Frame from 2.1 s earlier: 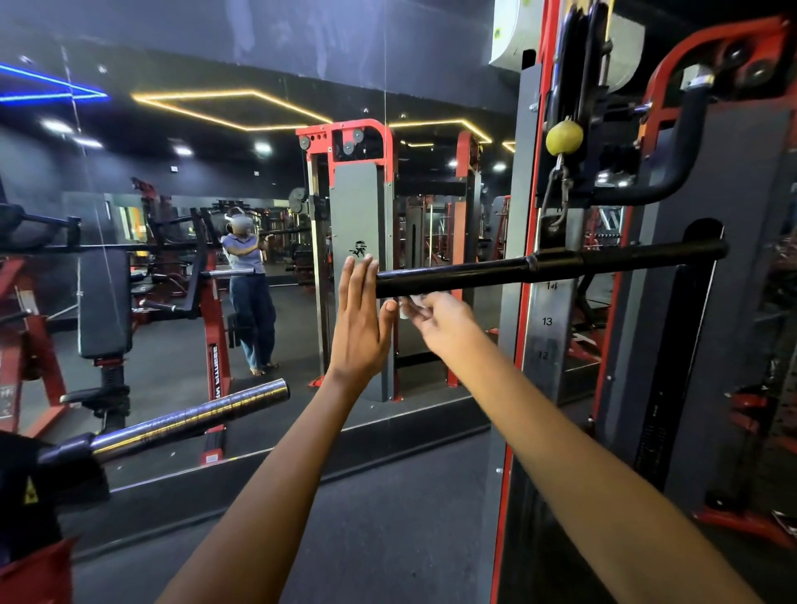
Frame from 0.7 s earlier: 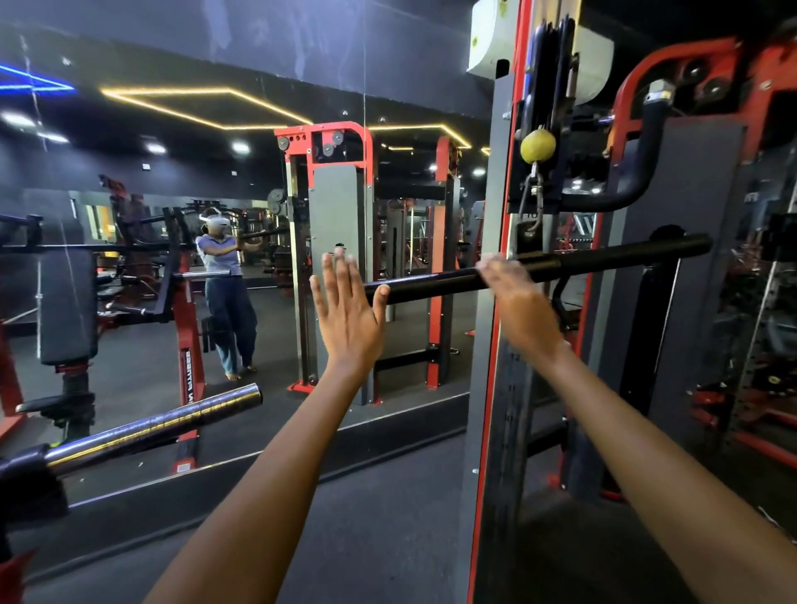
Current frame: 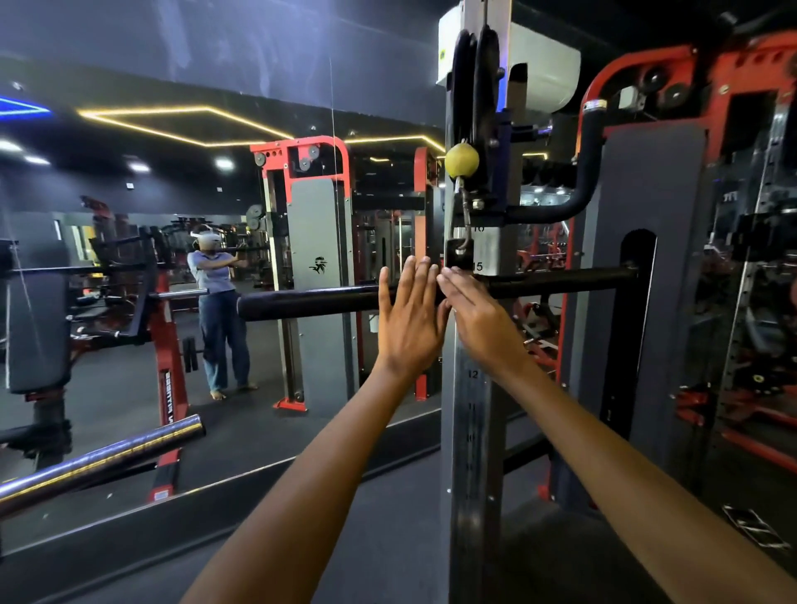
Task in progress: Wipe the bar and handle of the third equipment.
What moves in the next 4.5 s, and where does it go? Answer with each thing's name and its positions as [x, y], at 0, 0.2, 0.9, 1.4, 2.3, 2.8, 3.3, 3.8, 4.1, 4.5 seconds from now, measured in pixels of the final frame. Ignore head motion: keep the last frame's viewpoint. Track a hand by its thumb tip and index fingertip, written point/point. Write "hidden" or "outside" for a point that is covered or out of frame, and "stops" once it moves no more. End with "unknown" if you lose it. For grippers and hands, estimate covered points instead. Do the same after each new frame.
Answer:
white wipe: [445, 271] [530, 273] hidden hidden hidden [567, 289] [605, 268] [633, 270] [647, 266] [603, 274]
black straight cable bar: [458, 288] [453, 289] [438, 289] [434, 288] [422, 287] [418, 288] [433, 286] [436, 286] [437, 287] [430, 287]
left hand: [444, 300]/[427, 270] [434, 297]/[421, 272] [426, 298]/[405, 261] [421, 299]/[398, 261] [410, 301]/[389, 262] [408, 301]/[387, 261] [417, 305]/[392, 267] [425, 305]/[396, 267] [427, 307]/[400, 269] [420, 307]/[394, 269]
right hand: [468, 300]/[455, 275] [536, 292]/[528, 267] [487, 302]/[461, 275] [509, 297]/[482, 274] [553, 297]/[540, 263] [573, 285]/[571, 274] [608, 270]/[611, 258] [600, 272]/[608, 265] [638, 268]/[644, 262] [600, 280]/[609, 269]

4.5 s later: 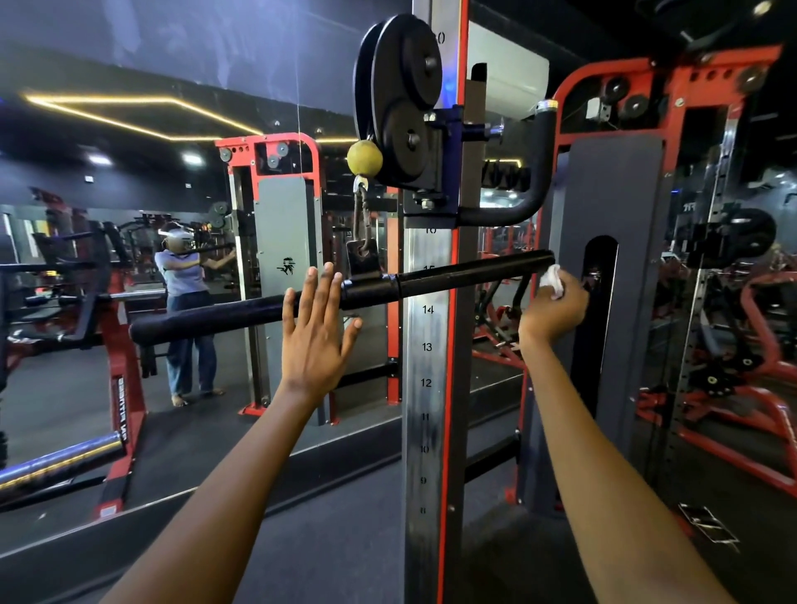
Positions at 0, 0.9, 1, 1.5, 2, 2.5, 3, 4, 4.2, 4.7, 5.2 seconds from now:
white wipe: [552, 280] [470, 264] [449, 267] [376, 289] [488, 283] [506, 278] [410, 312] hidden hidden hidden [451, 331]
black straight cable bar: [370, 291] [353, 290] [354, 290] [349, 292] [356, 291] [370, 291] [373, 292] [377, 297] [373, 297] [371, 296] [379, 295]
left hand: [355, 313]/[329, 272] [343, 314]/[318, 271] [343, 313]/[317, 271] [343, 312]/[314, 272] [350, 314]/[321, 272] [362, 319]/[334, 277] [367, 318]/[335, 275] [362, 319]/[341, 280] [362, 316]/[338, 280] [362, 319]/[336, 282] [374, 331]/[345, 285]
right hand: [548, 286]/[558, 274] [463, 271]/[466, 260] [453, 273]/[453, 261] [388, 314]/[379, 292] [486, 303]/[492, 296] [488, 276]/[497, 263] [425, 312]/[418, 293] [539, 299]/[528, 269] [465, 307]/[450, 283] [504, 305]/[504, 303] [447, 341]/[443, 334]

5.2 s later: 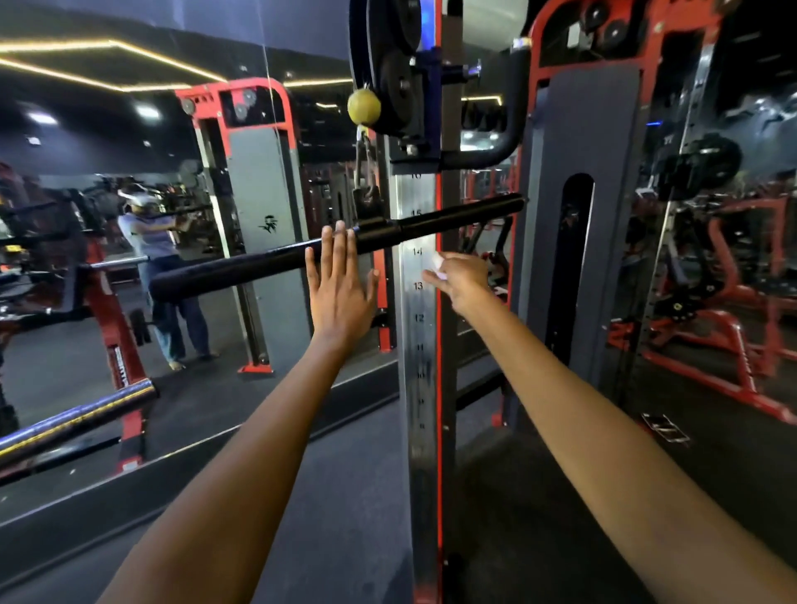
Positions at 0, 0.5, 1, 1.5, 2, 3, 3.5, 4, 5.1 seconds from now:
white wipe: [438, 264] [580, 430] [710, 568] [641, 393] [560, 169] [507, 99] [504, 103] [499, 125] [536, 104]
left hand: [374, 266]/[344, 229] [503, 441]/[486, 425] [658, 595]/[625, 562] [613, 406]/[593, 387] [537, 179]/[521, 150] [455, 115]/[434, 83] [457, 114]/[436, 82] [458, 112]/[438, 79] [469, 82]/[450, 44]
right hand: [436, 272]/[432, 267] [587, 432]/[585, 432] [724, 566]/[708, 557] [645, 381]/[638, 382] [563, 166]/[557, 161] [522, 129]/[511, 110] [523, 136]/[505, 121] [520, 143]/[500, 136] [533, 109]/[540, 75]

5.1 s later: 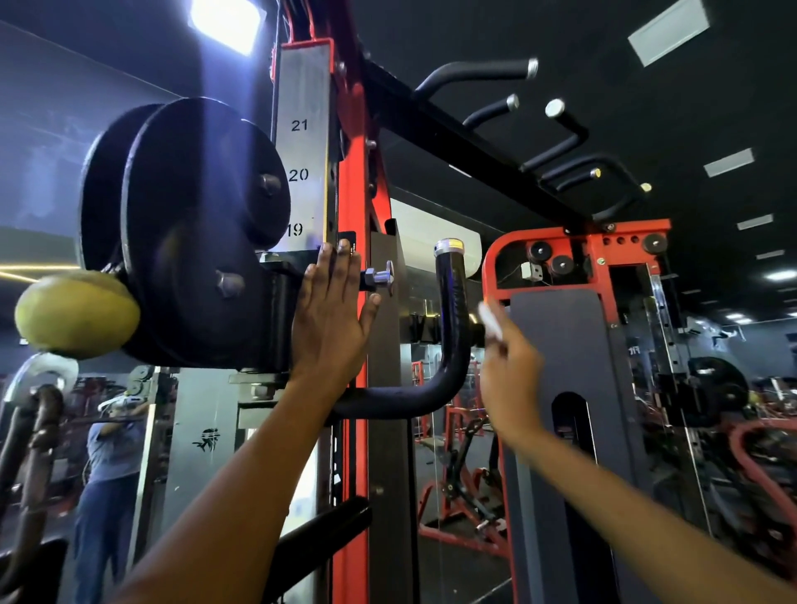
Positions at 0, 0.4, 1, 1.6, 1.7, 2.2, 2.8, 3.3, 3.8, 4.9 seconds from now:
white wipe: [489, 320] [473, 379] [437, 370] [439, 327] [444, 337] [465, 378] [450, 323] [418, 350] [392, 372] [420, 384]
black swivel pulley housing: [184, 233] [184, 233] [184, 233] [184, 233] [184, 233] [184, 233] [184, 233] [184, 230] [166, 229] [153, 247]
left hand: [374, 289]/[348, 242] [375, 290]/[349, 243] [376, 292]/[347, 248] [372, 296]/[345, 251] [370, 297]/[344, 251] [369, 299]/[345, 254] [378, 312]/[357, 252] [329, 307]/[300, 238] [311, 330]/[280, 263] [297, 348]/[257, 285]
right hand: [485, 327]/[487, 282] [470, 368]/[453, 350] [448, 379]/[432, 373] [443, 376]/[422, 352] [427, 410]/[401, 384] [490, 393]/[490, 347] [462, 359]/[446, 312] [395, 400]/[384, 377] [387, 401]/[362, 388] [458, 379]/[431, 373]

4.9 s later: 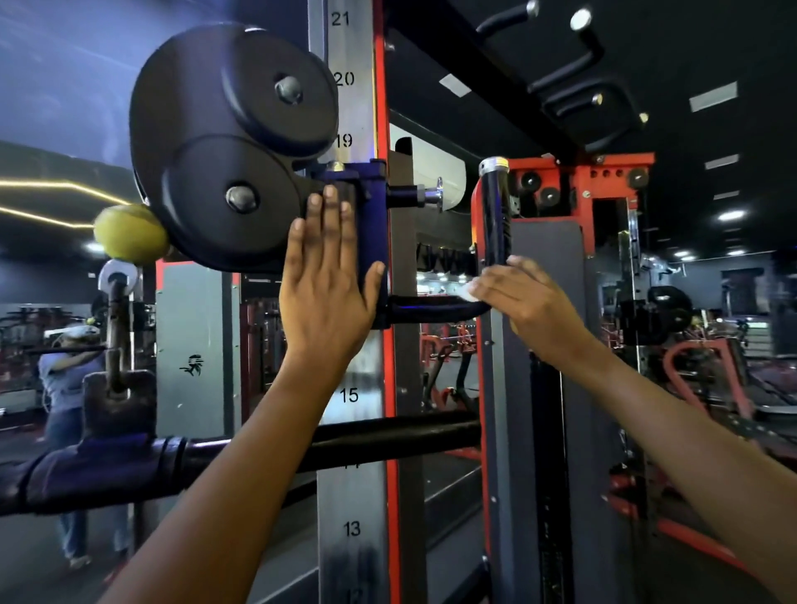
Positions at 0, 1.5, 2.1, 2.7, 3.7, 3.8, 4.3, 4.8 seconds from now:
white wipe: [470, 291] [496, 297] [391, 333] [446, 377] [495, 297] [472, 286] [461, 282] [441, 287]
left hand: [375, 254]/[335, 192] [365, 275]/[335, 219] stops
right hand: [507, 286]/[478, 282] [466, 312]/[482, 296] [408, 336]/[405, 302] [457, 365]/[447, 341] [498, 314]/[499, 278] [486, 314]/[481, 270] [504, 327]/[471, 283] [456, 307]/[434, 298]

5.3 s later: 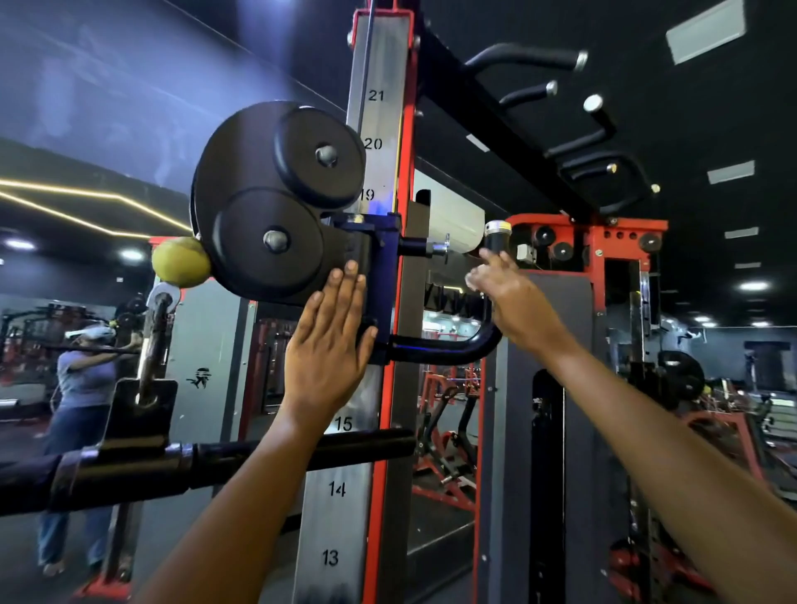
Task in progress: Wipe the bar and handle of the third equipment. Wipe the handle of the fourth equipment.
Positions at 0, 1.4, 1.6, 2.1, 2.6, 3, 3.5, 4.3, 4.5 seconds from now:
white wipe: [474, 278] [496, 267] [499, 241] [428, 367] [459, 328] [455, 370] [449, 432] hidden hidden
left hand: [368, 321]/[351, 269] [368, 318]/[349, 267] [370, 320]/[350, 269] [369, 320]/[351, 270] [368, 319]/[350, 270] [369, 322]/[349, 273] [380, 328]/[351, 276] outside unknown
right hand: [505, 300]/[474, 286] [523, 279]/[508, 249] [514, 261]/[512, 230] [417, 376]/[420, 356] [476, 346]/[466, 323] [399, 351]/[396, 331] [469, 452]/[446, 412] unknown

